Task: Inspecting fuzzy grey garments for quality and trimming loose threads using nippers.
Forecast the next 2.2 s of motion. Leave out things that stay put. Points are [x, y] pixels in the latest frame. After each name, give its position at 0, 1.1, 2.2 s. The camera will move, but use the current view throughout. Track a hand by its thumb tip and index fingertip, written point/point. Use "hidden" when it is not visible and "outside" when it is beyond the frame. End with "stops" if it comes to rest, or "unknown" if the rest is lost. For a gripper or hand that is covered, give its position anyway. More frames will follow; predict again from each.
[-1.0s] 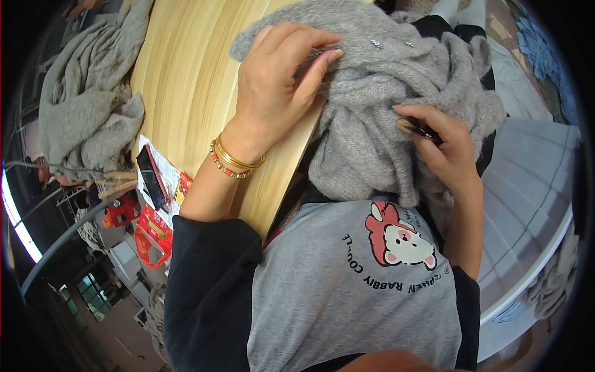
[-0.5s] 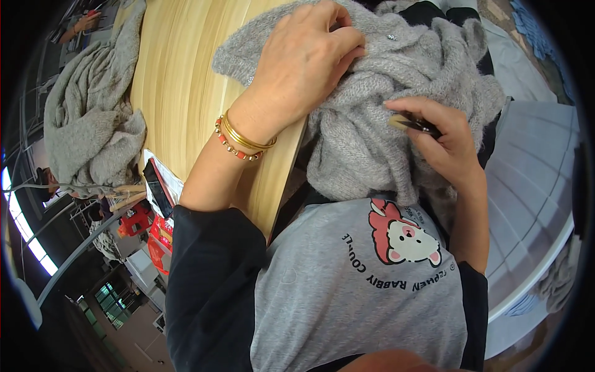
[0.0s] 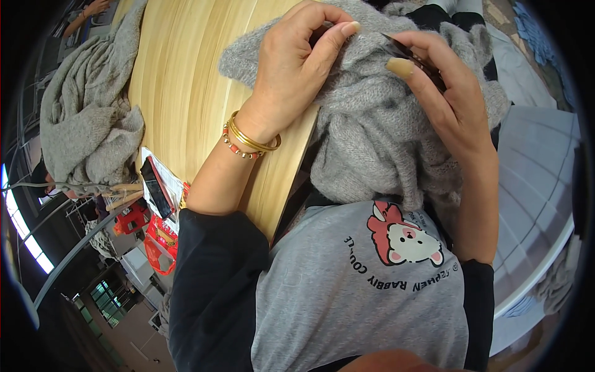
fuzzy grey cardigan with jewelled buttons: [377, 95] [376, 96] [412, 103]
black thread nippers: [416, 61] [409, 83] [414, 129]
left hand: [355, 27]/[350, 32] [352, 31]/[351, 28] [392, 67]/[388, 50]
right hand: [406, 64]/[397, 35] [404, 93]/[393, 64] [406, 137]/[402, 110]

